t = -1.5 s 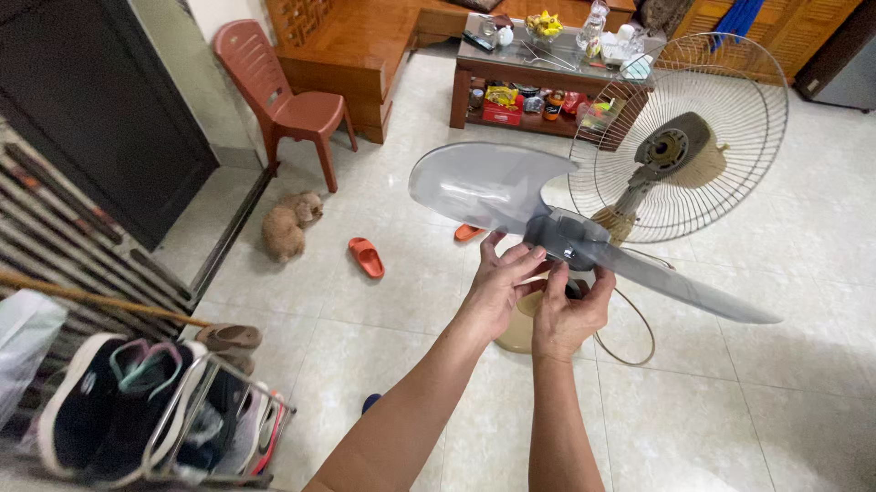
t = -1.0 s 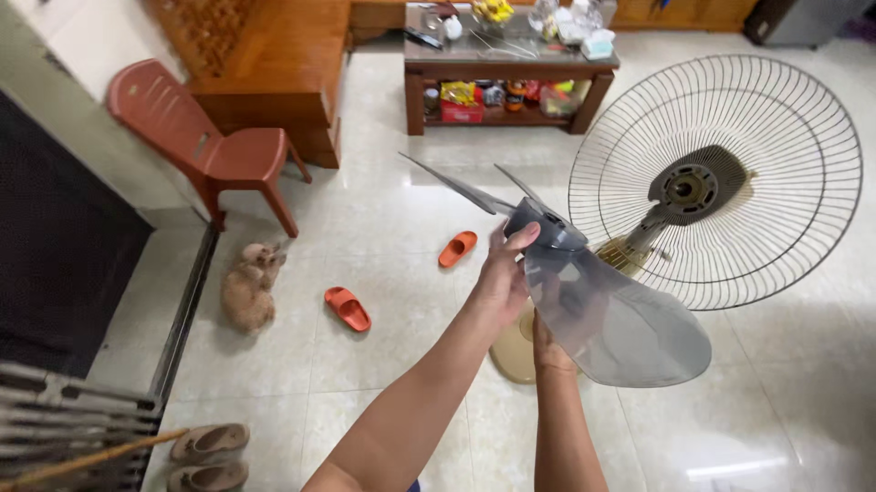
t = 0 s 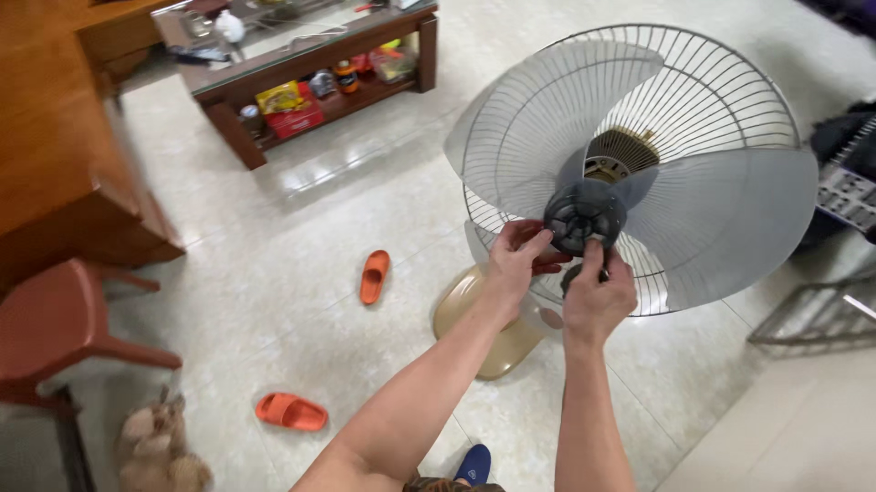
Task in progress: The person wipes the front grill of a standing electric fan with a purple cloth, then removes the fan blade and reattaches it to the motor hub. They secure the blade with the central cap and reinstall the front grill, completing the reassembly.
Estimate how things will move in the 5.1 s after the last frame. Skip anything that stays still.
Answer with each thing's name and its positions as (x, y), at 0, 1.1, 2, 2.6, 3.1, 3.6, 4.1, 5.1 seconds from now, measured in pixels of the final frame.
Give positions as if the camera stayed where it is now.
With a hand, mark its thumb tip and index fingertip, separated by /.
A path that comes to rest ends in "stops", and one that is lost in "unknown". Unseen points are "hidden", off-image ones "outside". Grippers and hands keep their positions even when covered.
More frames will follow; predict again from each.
grey translucent fan blade: (586, 216) (596, 168) (595, 179) (609, 198) (651, 196) (663, 209) (660, 202) (656, 222)
dark round blade cap: (572, 277) (579, 224) (585, 234) hidden hidden hidden hidden hidden
beige standing fan with wire rear grill: (602, 184) (602, 184) (602, 184) (602, 184) (602, 184) (659, 191) (654, 184) (665, 202)
left hand: (546, 232)/(539, 219) (548, 161)/(552, 162) (549, 172)/(553, 173) (563, 206)/(543, 221) (522, 125)/(516, 97) (757, 102)/(805, 41) (769, 57)/(789, 58) (808, 99)/(791, 97)
right hand: (595, 242)/(599, 244) (605, 188)/(602, 197) (607, 205)/(606, 211) (614, 217)/(650, 218) (603, 211)/(698, 222) (624, 214)/(710, 234) (609, 222)/(696, 208) (610, 238)/(702, 230)

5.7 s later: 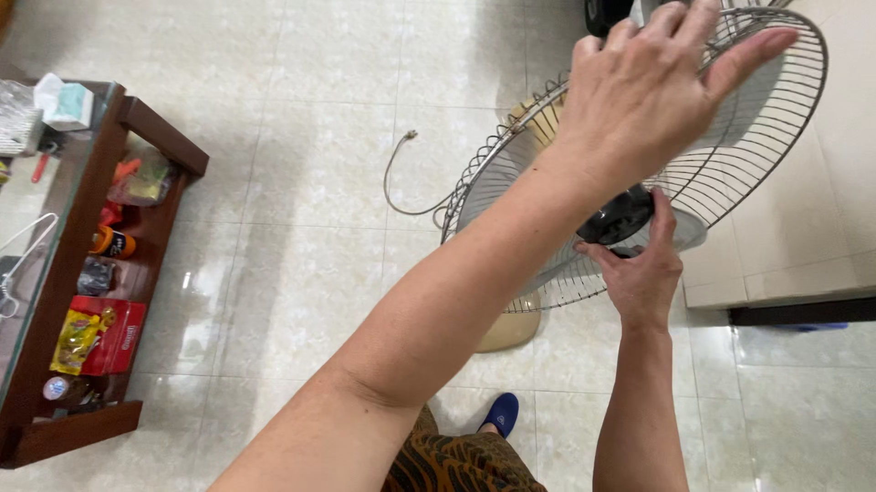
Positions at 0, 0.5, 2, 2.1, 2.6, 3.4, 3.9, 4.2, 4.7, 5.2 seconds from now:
grey translucent fan blade: (612, 212) (653, 208) (642, 189) (641, 188) (641, 177) (636, 168) (613, 178) (619, 185) (629, 184) (629, 177)
dark round blade cap: hidden hidden (652, 207) (652, 205) (650, 202) (646, 193) (622, 203) (632, 205) stops
beige standing fan with wire rear grill: (575, 178) (581, 168) (601, 151) stops
left hand: (769, 71)/outside (791, 83)/outside (649, 140)/(698, 113) (637, 150)/(670, 121) (630, 159)/(642, 141) (616, 185)/(634, 133) (583, 191)/(611, 148) (588, 204)/(617, 159) (605, 215)/(627, 160) (608, 203)/(623, 147)
right hand: (575, 249)/(658, 194) (611, 213)/(676, 203) (624, 208)/(667, 199) (631, 216)/(667, 193) (638, 220)/(667, 191) (639, 208)/(661, 187) (618, 215)/(637, 192) (619, 217)/(647, 200) (622, 222)/(636, 204) (627, 217)/(641, 195)

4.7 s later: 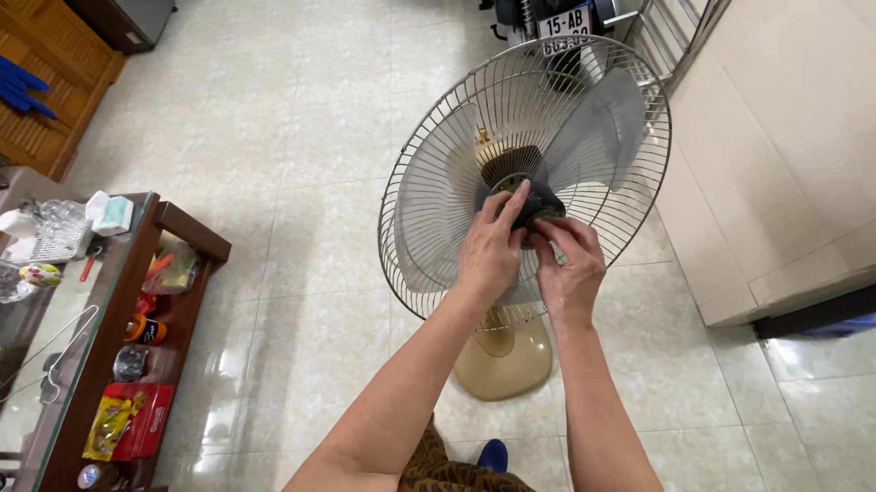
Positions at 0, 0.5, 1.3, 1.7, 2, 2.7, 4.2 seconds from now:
left hand: (521, 234)/(526, 183) (517, 223)/(517, 174) (523, 217)/(516, 176) (521, 227)/(514, 178) (520, 223)/(512, 182) (518, 226)/(516, 183) (509, 215)/(521, 185)
right hand: (536, 239)/(541, 221) (537, 234)/(542, 212) (556, 241)/(567, 214) (555, 235)/(555, 218) (558, 239)/(553, 211) (556, 246)/(551, 207) (539, 216)/(553, 209)

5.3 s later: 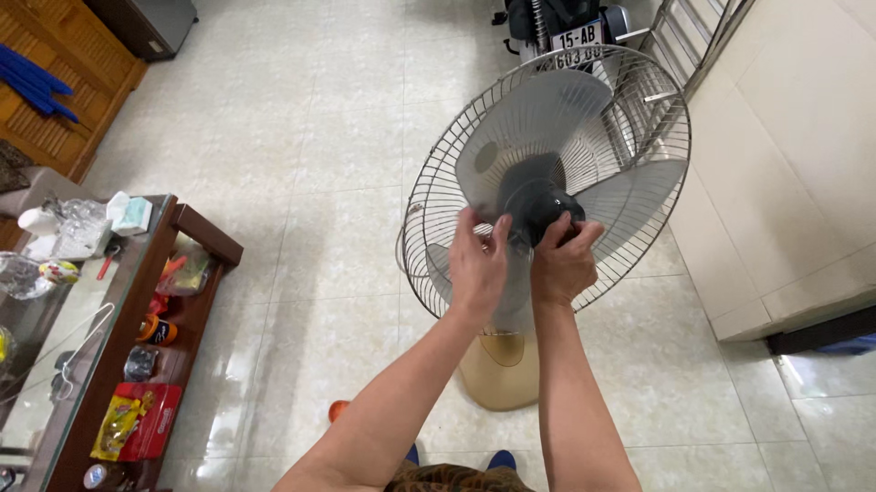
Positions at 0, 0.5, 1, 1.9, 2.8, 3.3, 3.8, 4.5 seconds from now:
grey translucent fan blade: (545, 210) (551, 209) (559, 197) (574, 208) (551, 194) (556, 183) (547, 195) (553, 198)
dark round blade cap: (564, 230) (568, 227) (579, 212) (585, 220) (572, 208) (577, 199) (565, 213) (573, 217)
left hand: (504, 224)/(488, 221) (528, 181)/(522, 174) (528, 225)/(520, 224) (545, 205)/(549, 185) (514, 249)/(535, 210) (524, 232)/(533, 207) (530, 230)/(541, 191) (523, 227)/(544, 187)
right hand: (562, 214)/(574, 227) (571, 215)/(578, 229) (595, 198)/(584, 218) (605, 211)/(593, 231) (594, 194)/(577, 212) (591, 189)/(578, 207) (551, 237)/(578, 241) (562, 225)/(576, 229)

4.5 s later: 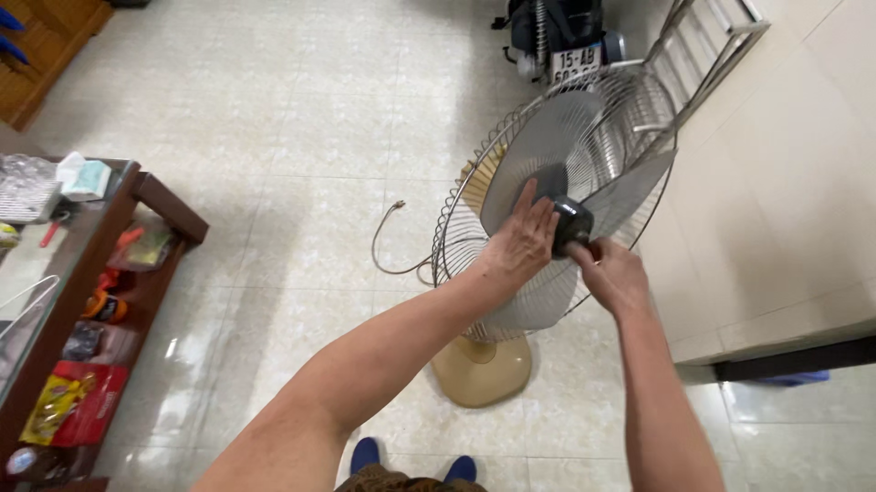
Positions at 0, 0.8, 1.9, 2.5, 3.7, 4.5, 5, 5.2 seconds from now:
grey translucent fan blade: (563, 221) (558, 219) (561, 223) (574, 224) (512, 238) (523, 245) (524, 252) (523, 252)
dark round blade cap: (579, 242) (576, 239) (579, 244) (592, 241) (525, 256) (540, 259) hidden hidden
left hand: (531, 247)/(555, 210) (530, 240)/(552, 208) (532, 233)/(556, 210) (536, 243)/(562, 214) (480, 260)/(503, 214) (526, 261)/(537, 231) (517, 279)/(519, 259) (517, 279)/(519, 257)
right hand: (568, 248)/(580, 253) (582, 224)/(578, 238) (580, 228)/(580, 245) (598, 232)/(591, 243) (498, 285)/(525, 244) (564, 242)/(573, 215) (541, 226)/(545, 209) (535, 224)/(537, 223)

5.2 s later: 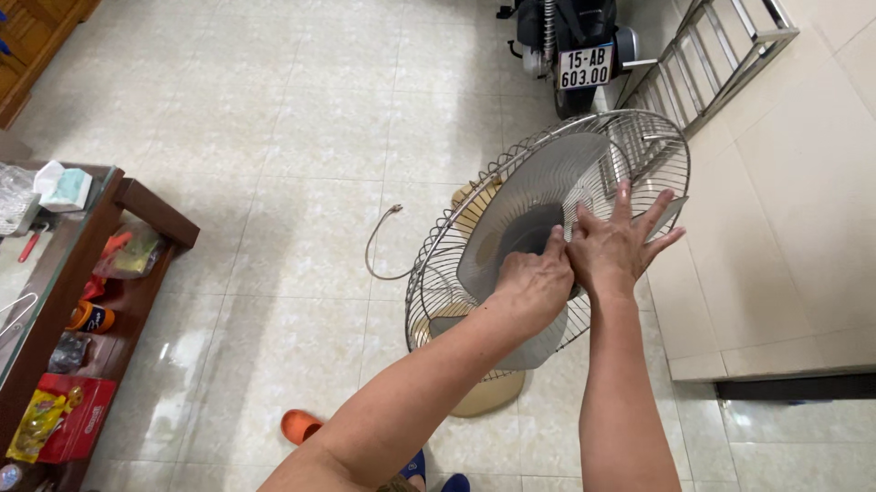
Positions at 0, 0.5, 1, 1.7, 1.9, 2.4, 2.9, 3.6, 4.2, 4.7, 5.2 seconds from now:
grey translucent fan blade: (558, 254) (560, 254) (557, 252) (583, 253) (586, 248) (548, 252) (448, 252) (362, 291) (376, 305) (423, 268) (423, 268)
left hand: (552, 281)/(553, 258) (545, 286)/(550, 253) (548, 288)/(554, 247) (574, 260)/(577, 212) (580, 255)/(583, 214) (605, 271)/(599, 260) (456, 193)/(452, 167) (367, 225)/(355, 201) (325, 276)/(315, 258) (417, 306)/(384, 272) (512, 320)/(483, 273)
right hand: (570, 225)/(570, 224) (569, 226)/(570, 219) (585, 206)/(578, 214) (673, 239)/(651, 246) (649, 241)/(656, 233) (628, 227)/(624, 228) (538, 188)/(518, 179) (467, 191)/(461, 168) (475, 362)/(482, 361) (474, 315)/(476, 267) (542, 333)/(554, 277)

